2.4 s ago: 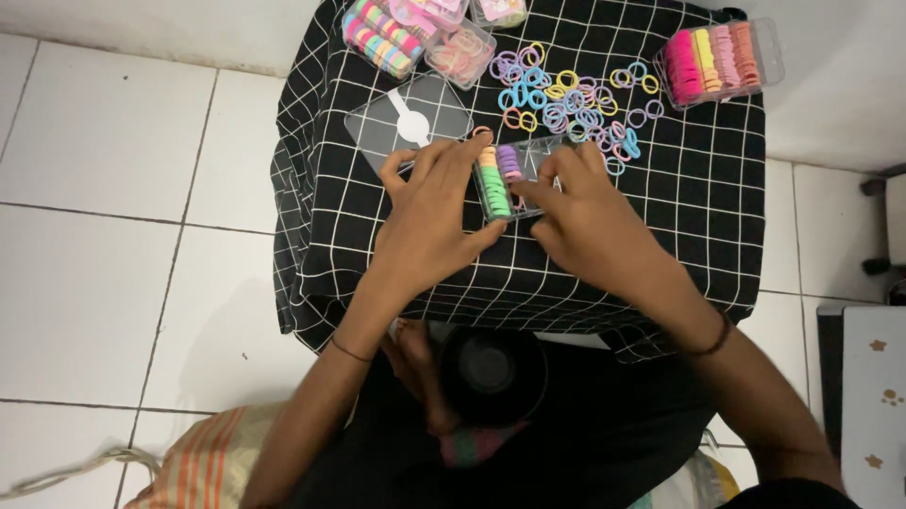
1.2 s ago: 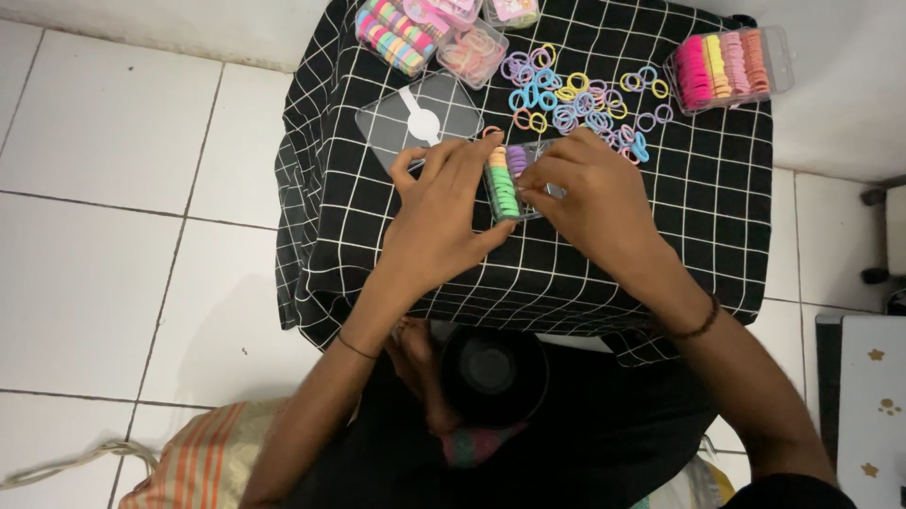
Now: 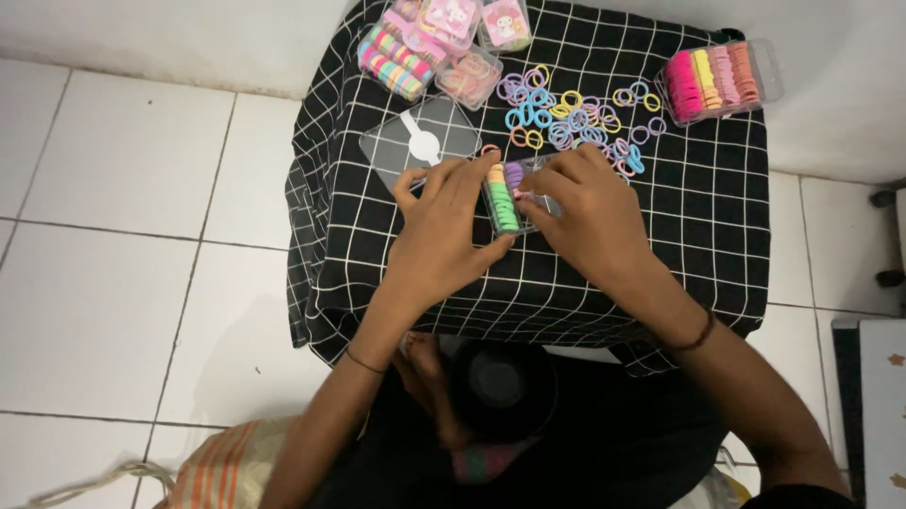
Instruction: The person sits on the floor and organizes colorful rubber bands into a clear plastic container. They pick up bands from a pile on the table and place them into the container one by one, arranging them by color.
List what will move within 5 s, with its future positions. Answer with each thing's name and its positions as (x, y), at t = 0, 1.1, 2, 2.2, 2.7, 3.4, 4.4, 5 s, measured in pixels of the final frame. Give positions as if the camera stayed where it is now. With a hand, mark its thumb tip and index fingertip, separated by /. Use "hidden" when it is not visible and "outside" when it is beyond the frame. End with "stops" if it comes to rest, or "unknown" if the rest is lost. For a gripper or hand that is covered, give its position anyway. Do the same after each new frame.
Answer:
clear plastic compartment container: (529, 192) (549, 194) (542, 192) (543, 193) (541, 193) (547, 194) (537, 193) (536, 194)
pink rubber band: hidden (607, 154) (526, 201) (523, 198) (525, 198) (526, 201) hidden hidden
pink rubber band: hidden hidden hidden hidden hidden (630, 162) (525, 204) (526, 202)
right hand: (522, 199)/(523, 191) (601, 154)/(603, 145) (523, 201)/(534, 209) (518, 197)/(531, 197) (522, 205)/(538, 202) (636, 173)/(631, 158) (525, 211)/(529, 207) (529, 210)/(538, 205)

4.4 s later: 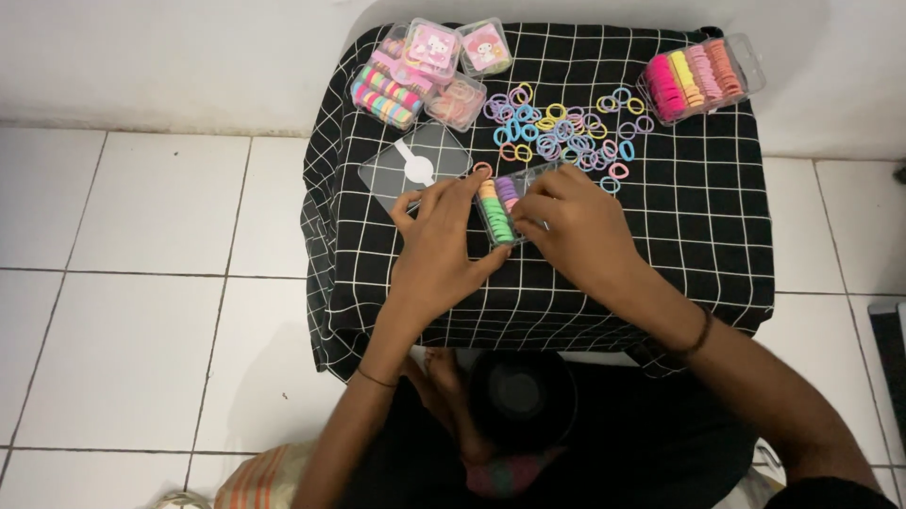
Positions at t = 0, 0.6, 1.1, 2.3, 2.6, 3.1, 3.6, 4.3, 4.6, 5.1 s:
pink rubber band: (619, 170) (619, 170) (619, 170) (511, 219) stops
blue rubber band: (631, 179) (631, 179) (631, 179) (631, 179) (631, 179) (631, 179) (631, 179) (639, 186) (643, 201) (539, 225)
right hand: (518, 222)/(520, 218) (521, 221)/(529, 215) (634, 173)/(631, 164) (521, 222)/(518, 215) (530, 221)/(529, 215) (520, 218)/(521, 215) (509, 203)/(517, 202) (636, 195)/(644, 167) (641, 202)/(651, 200) (554, 230)/(553, 204)

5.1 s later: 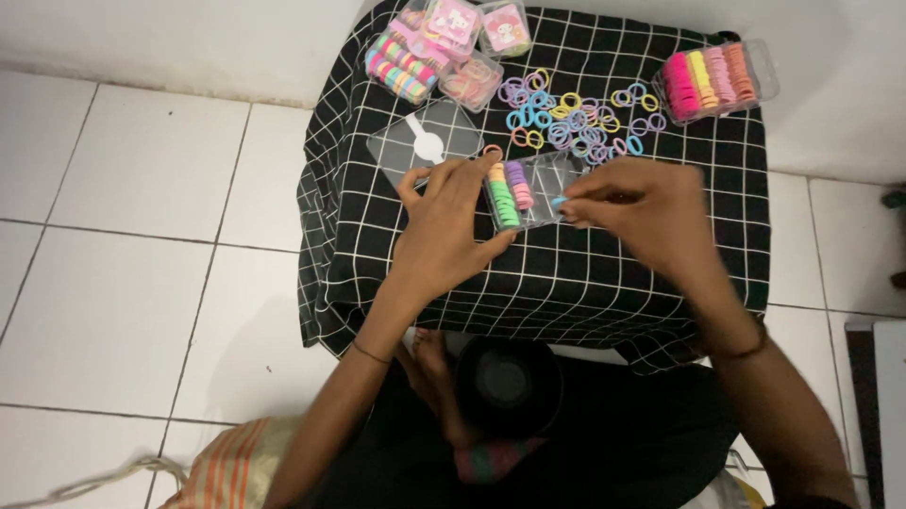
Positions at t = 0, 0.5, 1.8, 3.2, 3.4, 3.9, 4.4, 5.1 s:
clear plastic compartment container: (537, 191) (530, 189) (522, 192) (531, 189) (531, 189) (518, 193) (522, 193) (540, 189)
blue rubber band: (559, 204) (524, 207) stops
blue rubber band: (541, 119) (541, 119) (541, 119) (528, 202) (525, 207) stops
right hand: (563, 217)/(566, 190) (536, 204)/(535, 203) (529, 207)/(542, 204) (538, 210)/(539, 195) (530, 209)/(530, 200) (524, 213)/(534, 205) (526, 207)/(539, 201) (601, 165)/(600, 159)

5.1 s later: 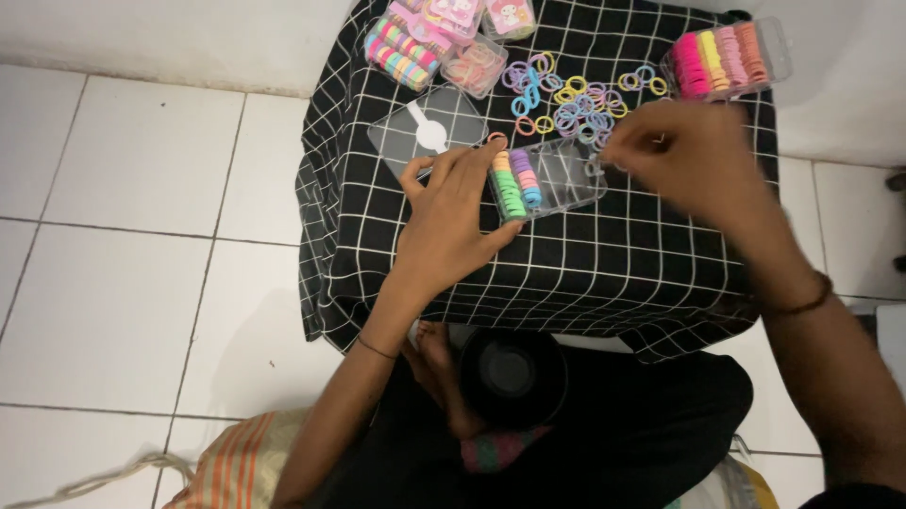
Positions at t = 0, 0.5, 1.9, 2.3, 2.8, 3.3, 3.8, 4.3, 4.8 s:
clear plastic compartment container: (546, 178) (548, 178) (536, 178) (527, 184) (518, 185) (524, 184) (539, 180) stops
blue rubber band: (640, 128) (639, 126) (531, 198) (527, 203) (527, 200) (528, 198) (534, 202) (533, 208) (585, 184)
right hand: (609, 152)/(608, 146) (636, 141)/(642, 120) (541, 205)/(538, 197) (534, 210)/(538, 202) (529, 195)/(536, 191) (532, 204)/(547, 195) (562, 189)/(558, 184) (540, 204)/(550, 195) (605, 186)/(608, 183)

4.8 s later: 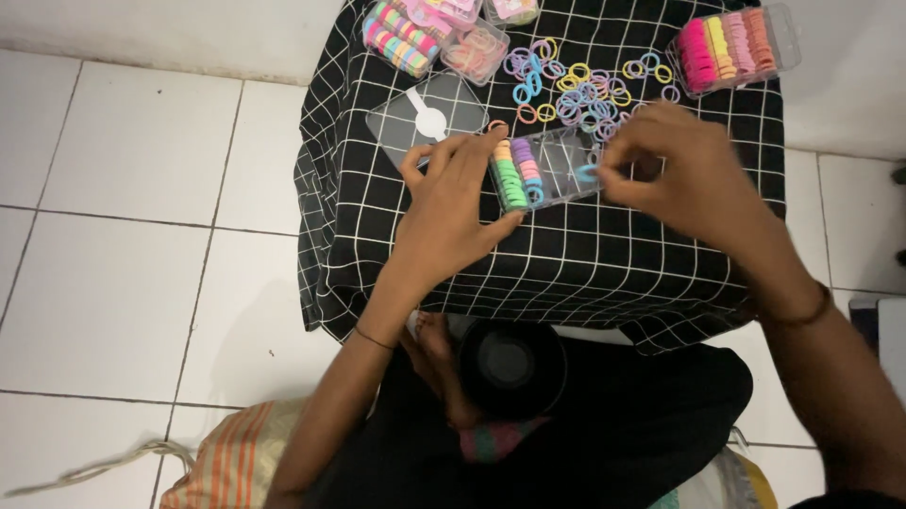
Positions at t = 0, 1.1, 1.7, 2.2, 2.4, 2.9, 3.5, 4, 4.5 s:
clear plastic compartment container: (545, 168) (569, 168) (576, 164) (563, 163) (560, 163) (552, 162) (545, 162) stops
blue rubber band: (587, 173) (691, 177) (689, 176) (685, 173) (680, 173) (573, 174) (534, 183) stops
left hand: (522, 217)/(505, 133) (522, 210)/(532, 216) (544, 192)/(542, 200) (537, 209)/(523, 128) (532, 209)/(526, 135) (524, 213)/(517, 126) stops
right hand: (608, 175)/(611, 172) (702, 177)/(720, 154) (712, 174)/(707, 160) (678, 179)/(681, 161) (684, 174)/(684, 171) (576, 185)/(577, 163) (549, 181)/(540, 186) (544, 184)/(546, 183) (544, 187)/(541, 181)

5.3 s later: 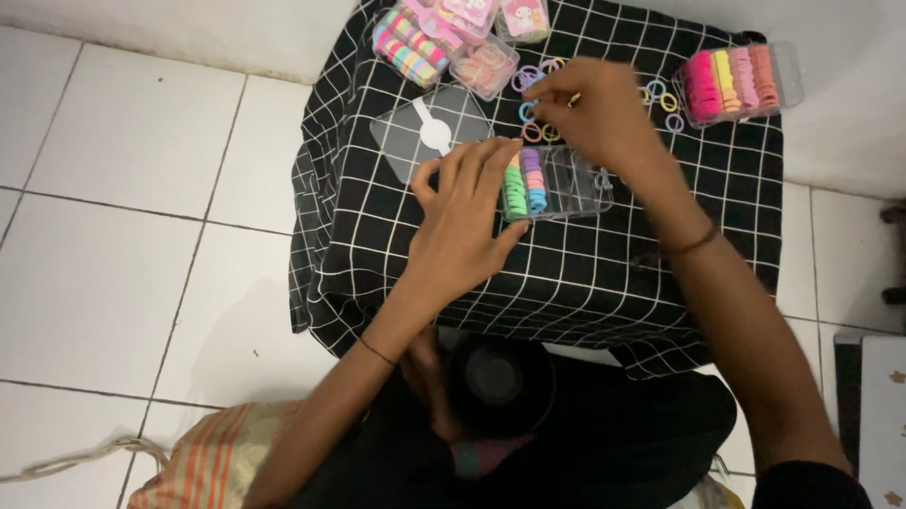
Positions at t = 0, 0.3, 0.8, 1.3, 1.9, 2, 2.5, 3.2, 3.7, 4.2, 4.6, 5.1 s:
clear plastic compartment container: (556, 182) (555, 182) (550, 184) (549, 182) (549, 184) (551, 184) (553, 184) (571, 185) (575, 185) (567, 184) stops
blue rubber band: (527, 110) (542, 105) (539, 199) (538, 208) (538, 208) (537, 211) (541, 211) (542, 205) (543, 201) (543, 201) hidden hidden
blue rubber band: (542, 102) (542, 102) (542, 102) (542, 102) (542, 102) (542, 102) (542, 102) (542, 102) (542, 102) (542, 102) (541, 92) (584, 140)
left hand: (525, 227)/(520, 147) (525, 225)/(518, 148) (528, 228)/(520, 151) (521, 230)/(520, 147) (521, 232)/(519, 147) (522, 231)/(522, 149) (531, 232)/(529, 207) (534, 222)/(534, 215) (543, 213)/(527, 226) (529, 220)/(532, 215) stops
right hand: (534, 104)/(525, 94) (544, 110)/(545, 105) (546, 207)/(548, 191) (552, 211)/(550, 203) (559, 221)/(551, 210) (572, 218)/(560, 206) (549, 225)/(550, 209) (618, 204)/(626, 189) (629, 204)/(636, 188) (629, 192)/(635, 171) (535, 104)/(544, 104) (583, 148)/(593, 135)

